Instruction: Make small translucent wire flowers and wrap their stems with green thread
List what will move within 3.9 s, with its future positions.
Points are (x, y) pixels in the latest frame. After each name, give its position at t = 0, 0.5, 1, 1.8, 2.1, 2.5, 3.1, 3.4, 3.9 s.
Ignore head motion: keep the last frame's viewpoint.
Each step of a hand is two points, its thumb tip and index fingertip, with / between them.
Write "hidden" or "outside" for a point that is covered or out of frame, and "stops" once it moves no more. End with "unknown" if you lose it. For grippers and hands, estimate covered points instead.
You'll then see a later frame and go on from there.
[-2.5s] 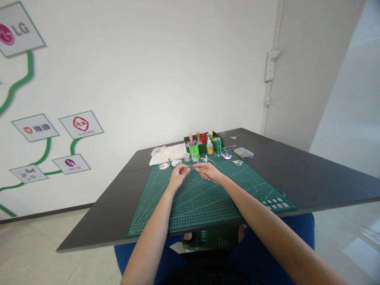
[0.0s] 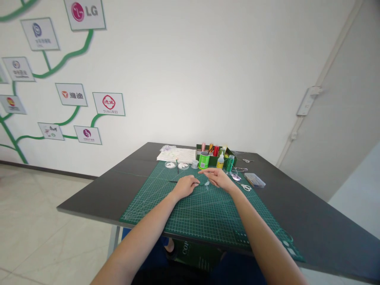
pale blue wire flower on a dark stem: (195, 183) (200, 188) (203, 187) (199, 178) (195, 174) (193, 172) (190, 174) (192, 176) (197, 183)
green thread strand: (201, 173) (210, 169) (210, 171) (207, 177) (205, 179) (204, 182) (201, 189) (199, 192) (203, 182)
left hand: (196, 184)/(200, 185) (203, 189)/(206, 191) (205, 188)/(208, 190) (202, 178)/(203, 179) (199, 175)/(199, 174) (196, 174)/(196, 171) (190, 174)/(194, 171) (192, 177)/(196, 175) (197, 183)/(201, 183)
right hand: (204, 173)/(198, 174) (214, 172)/(209, 168) (214, 174)/(209, 171) (209, 179)/(205, 178) (207, 182)/(203, 180) (206, 185)/(202, 185) (204, 190)/(199, 192) (203, 192)/(197, 194) (209, 185)/(201, 184)

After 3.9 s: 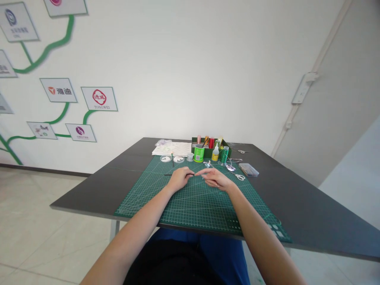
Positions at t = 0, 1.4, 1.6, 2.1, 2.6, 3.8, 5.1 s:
pale blue wire flower on a dark stem: (191, 175) (197, 181) (198, 181) (197, 180) (197, 177) (188, 168) (180, 160)
green thread strand: (196, 174) (202, 165) (202, 165) (202, 166) (201, 168) (197, 175) (210, 164)
left hand: (191, 175)/(195, 175) (199, 182)/(202, 183) (200, 182)/(202, 182) (200, 182)/(202, 182) (199, 179)/(201, 178) (192, 170)/(193, 167) (183, 162)/(184, 160)
right hand: (202, 176)/(195, 176) (208, 169)/(200, 165) (208, 169)/(201, 165) (207, 170)/(200, 167) (206, 172)/(199, 169) (202, 177)/(196, 176) (213, 166)/(209, 164)

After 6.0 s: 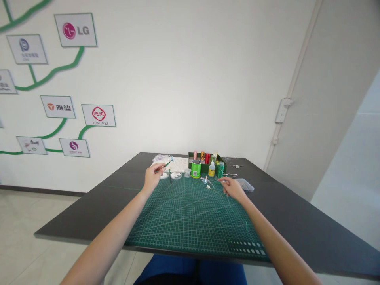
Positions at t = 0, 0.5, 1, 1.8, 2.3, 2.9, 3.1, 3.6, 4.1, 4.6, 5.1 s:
pale blue wire flower on a dark stem: (164, 165) (156, 174) (181, 145) (196, 110) (201, 106) (216, 98) (217, 93) (214, 93) (208, 99) (204, 115) (196, 133)
green thread strand: (220, 181) hidden hidden (203, 125) (206, 109) (225, 68) (225, 67) (217, 88) (208, 117) (204, 137) (201, 153)
left hand: (165, 168)/(166, 166) (160, 174)/(164, 173) (182, 146)/(185, 146) (197, 112)/(199, 113) (202, 108)/(203, 109) (219, 99)/(219, 101) (220, 94)/(220, 97) (217, 95)/(217, 96) (210, 100)/(209, 100) (204, 117)/(205, 117) (198, 135)/(198, 135)
right hand: (222, 182)/(217, 182) (232, 185)/(225, 174) (192, 176)/(199, 151) (204, 129)/(201, 126) (217, 110)/(205, 116) (282, 11)/(252, 52) (249, 36)/(237, 54) (222, 88)/(216, 89) (212, 120)/(206, 118) (206, 139)/(201, 139) (206, 154)/(200, 156)

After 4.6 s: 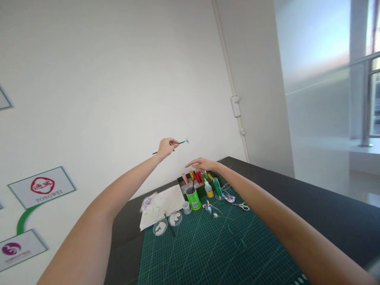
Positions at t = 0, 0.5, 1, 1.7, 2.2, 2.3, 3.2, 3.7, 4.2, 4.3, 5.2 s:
pale blue wire flower on a dark stem: (177, 143) (177, 165) (185, 193) (210, 240) outside outside outside outside outside outside (222, 278)
green thread strand: (187, 165) (193, 190) (211, 241) (200, 198) (201, 214) (201, 221) (236, 281) outside outside outside (227, 280)
left hand: (178, 145)/(179, 145) (180, 166)/(181, 165) (188, 193)/(190, 192) (213, 242)/(219, 244) outside outside outside outside outside outside (223, 284)/(227, 278)
right hand: (191, 168)/(185, 168) (200, 191)/(193, 192) (220, 237)/(211, 242) (214, 196)/(198, 194) (212, 213)/(197, 210) (212, 220)/(199, 218) (249, 283)/(236, 278) outside/(263, 261) outside outside outside/(225, 280)

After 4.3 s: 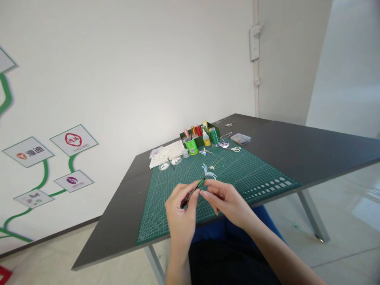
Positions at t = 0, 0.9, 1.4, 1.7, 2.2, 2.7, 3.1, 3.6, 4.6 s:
pale blue wire flower on a dark stem: (196, 189) (200, 182) (201, 182) (201, 182) stops
green thread strand: (201, 187) (204, 183) (204, 182) (205, 182) (205, 183) stops
left hand: (198, 189)/(200, 182) (199, 184)/(204, 183) (200, 184)/(204, 182) (200, 184)/(204, 183) (201, 185)/(205, 184) (202, 186)/(206, 186) (202, 185)/(207, 187) (201, 185)/(206, 190) (202, 186)/(205, 190)
right hand: (200, 191)/(194, 185) (209, 186)/(202, 185) (209, 186)/(202, 184) (209, 187)/(202, 182) (209, 187)/(203, 184) stops

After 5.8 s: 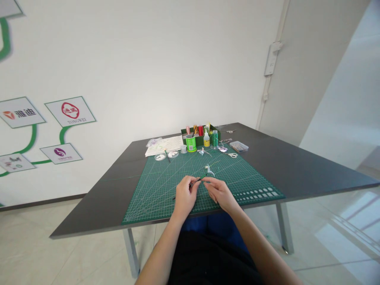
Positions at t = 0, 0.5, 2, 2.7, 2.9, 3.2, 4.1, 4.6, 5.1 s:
left hand: (199, 181)/(198, 185) (198, 180)/(200, 184) (199, 181)/(197, 185) (198, 182)/(198, 185) (198, 182)/(199, 184) (198, 182)/(200, 183) (196, 180)/(197, 177) stops

